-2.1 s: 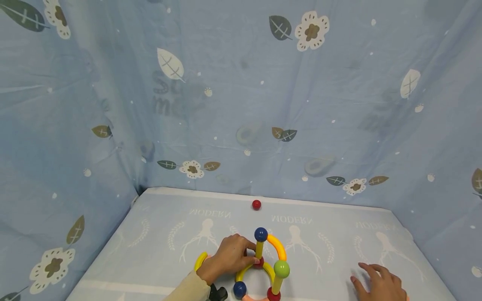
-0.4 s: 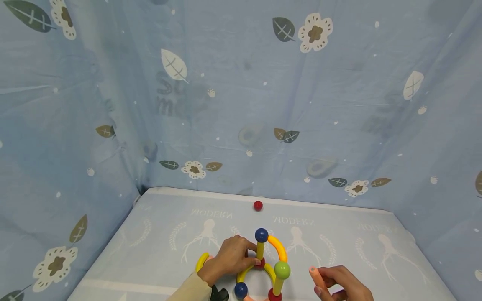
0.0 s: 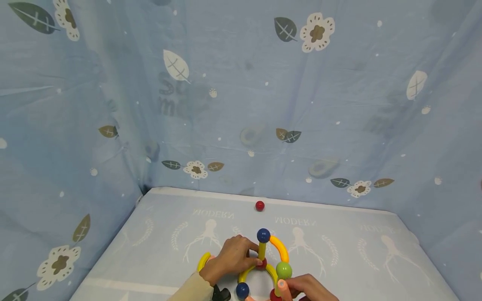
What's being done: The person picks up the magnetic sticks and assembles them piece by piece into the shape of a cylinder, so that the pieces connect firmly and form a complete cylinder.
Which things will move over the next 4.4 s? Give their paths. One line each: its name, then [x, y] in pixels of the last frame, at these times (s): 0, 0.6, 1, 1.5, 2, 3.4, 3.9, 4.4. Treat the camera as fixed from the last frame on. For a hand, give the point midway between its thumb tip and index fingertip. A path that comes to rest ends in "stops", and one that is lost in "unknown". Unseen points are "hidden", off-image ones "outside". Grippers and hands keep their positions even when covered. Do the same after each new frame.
straight pink magnetic stick: [285, 291] [248, 295] [242, 281] stops
right hand: [276, 281] [241, 289] [236, 281] stops

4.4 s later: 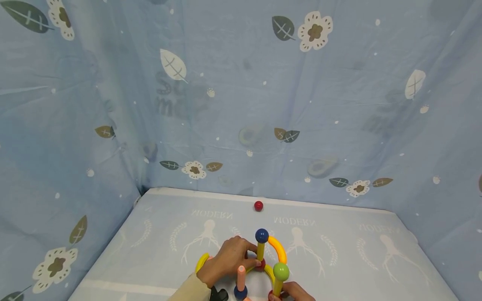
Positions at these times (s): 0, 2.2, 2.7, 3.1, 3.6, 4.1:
red magnetic ball: [258, 206] [249, 213] [238, 220] [238, 226] [241, 236] [243, 249]
left hand: [260, 261] [250, 216] [239, 223] [242, 230] [243, 239] [245, 252]

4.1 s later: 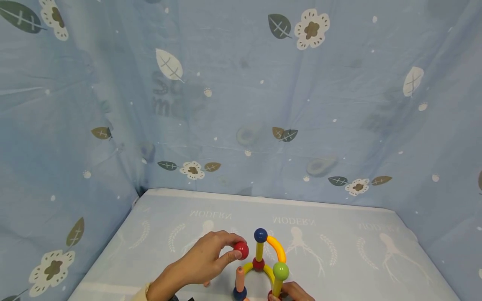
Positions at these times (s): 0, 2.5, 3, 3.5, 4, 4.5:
red magnetic ball: [241, 250] [239, 267] stops
curved pink magnetic stick: [206, 283] [207, 272] [215, 265] [228, 241] [237, 244] [239, 246]
left hand: [244, 253] [206, 266] [214, 267] [233, 237] [244, 238] [247, 240]

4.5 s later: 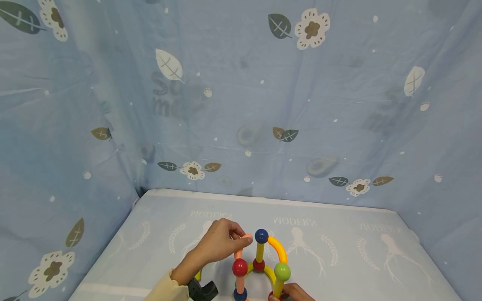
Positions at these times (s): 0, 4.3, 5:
curved yellow magnetic stick: [198, 275] [209, 257] [233, 275]
left hand: [247, 241] [212, 260] [234, 278]

